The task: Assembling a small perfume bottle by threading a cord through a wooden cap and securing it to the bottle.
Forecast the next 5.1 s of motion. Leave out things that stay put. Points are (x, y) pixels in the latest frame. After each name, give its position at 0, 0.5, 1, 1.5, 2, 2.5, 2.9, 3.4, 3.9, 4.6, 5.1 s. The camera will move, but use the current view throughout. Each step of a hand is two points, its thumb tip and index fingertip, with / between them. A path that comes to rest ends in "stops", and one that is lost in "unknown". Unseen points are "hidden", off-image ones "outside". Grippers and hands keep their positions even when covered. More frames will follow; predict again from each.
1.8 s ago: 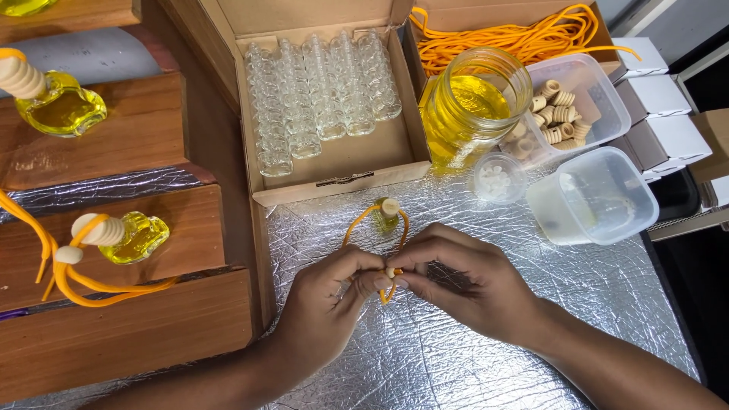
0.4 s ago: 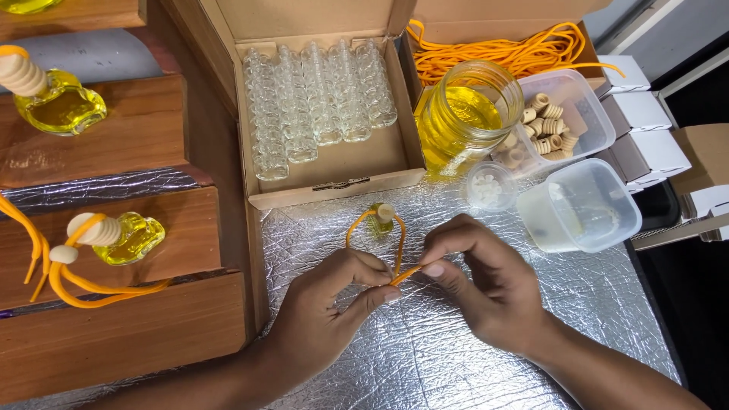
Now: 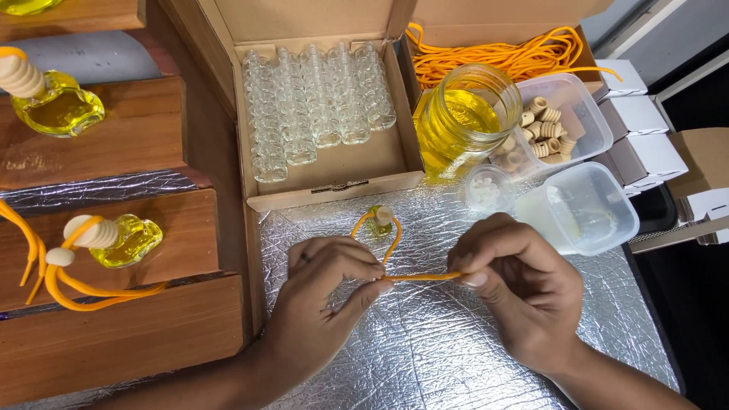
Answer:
small yellow perfume bottle with wooden cap: (380, 222) (380, 222) (380, 222) (380, 222) (380, 222) (369, 241) (364, 235) (388, 260) (387, 258) (387, 263) (393, 259)
orange cord: (401, 278) (394, 287) (393, 286) (393, 276) (378, 291) (373, 321) (355, 310) (349, 349) (346, 348) (340, 349) (334, 356)
small round wooden bead: (382, 277) (378, 271) (388, 268) (393, 281) (377, 264) (372, 258) (358, 243) (386, 271) (379, 267) (372, 267) (379, 263)
left hand: (390, 289)/(378, 280) (376, 281)/(376, 269) (369, 278)/(381, 256) (390, 292)/(405, 283) (375, 268)/(397, 273) (369, 266)/(389, 269) (357, 254)/(373, 266) (376, 282)/(388, 300) (372, 276)/(380, 295) (369, 276)/(372, 293) (373, 271)/(385, 289)
right hand: (466, 273)/(467, 267) (444, 281)/(414, 276) (387, 296)/(392, 307) (387, 307)/(389, 320) (374, 317)/(381, 325) (371, 377)/(386, 376) (368, 391)/(375, 370) (394, 281)/(383, 237) (387, 288)/(379, 242) (382, 289)/(383, 243) (384, 282)/(383, 241)

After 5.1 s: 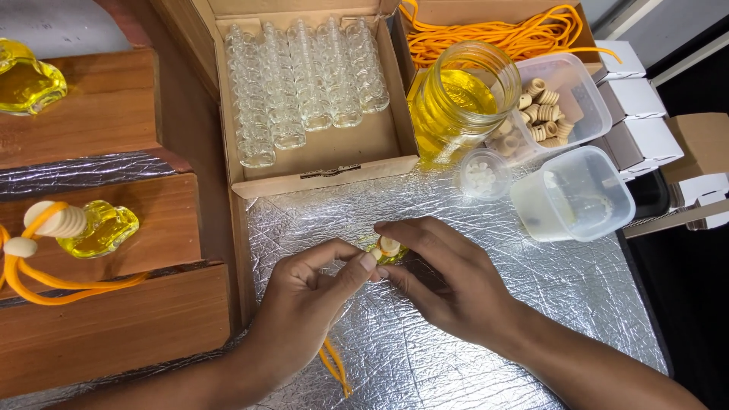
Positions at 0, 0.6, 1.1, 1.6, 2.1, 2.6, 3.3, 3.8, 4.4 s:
small yellow perfume bottle with wooden cap: (388, 249) (415, 212) (380, 267) (387, 253) (387, 253) (386, 256) (387, 239) (389, 230) (382, 221)
orange cord: (329, 351) (342, 237) (325, 272) (333, 283) (335, 276) (333, 279) (361, 237) (294, 232) (289, 230)
small round wooden bead: (375, 254) (408, 208) (372, 278) (378, 262) (377, 259) (378, 263) (373, 237) (377, 227) (368, 217)
left hand: (368, 263)/(381, 281) (347, 274)/(349, 248) (353, 272)/(357, 255) (370, 275)/(371, 278) (371, 273)/(376, 269) (372, 274)/(379, 268) (353, 268)/(360, 244) (371, 285)/(380, 271) (378, 291)/(366, 226)
right hand: (380, 274)/(379, 231) (406, 240)/(416, 187) (375, 297)/(378, 263) (382, 282)/(385, 245) (382, 282)/(384, 241) (381, 286)/(378, 241) (389, 261)/(387, 231) (397, 246)/(396, 218) (401, 241)/(398, 215)

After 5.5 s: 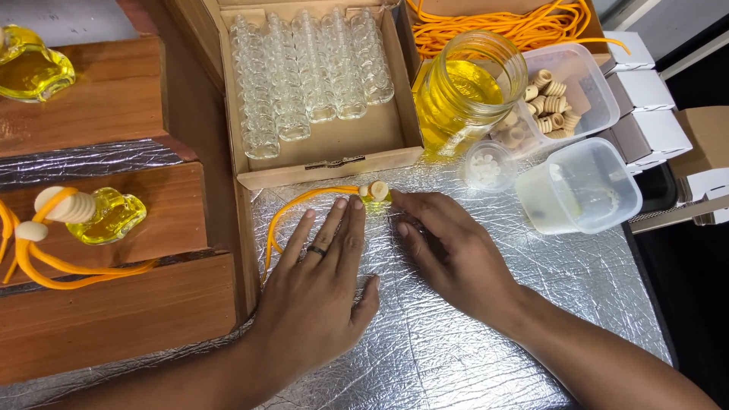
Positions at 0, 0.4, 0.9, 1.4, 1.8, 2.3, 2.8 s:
left hand: (381, 280)/(361, 205) (379, 278)/(363, 206) (378, 277)/(364, 204) (380, 277)/(362, 204) (380, 278)/(364, 204) (379, 278)/(366, 204) (384, 278)/(370, 220)
right hand: (400, 234)/(392, 192) (395, 242)/(391, 185) (395, 241)/(392, 183) (392, 241)/(391, 185) (391, 239)/(391, 186) (391, 240)/(393, 185) (411, 225)/(403, 219)

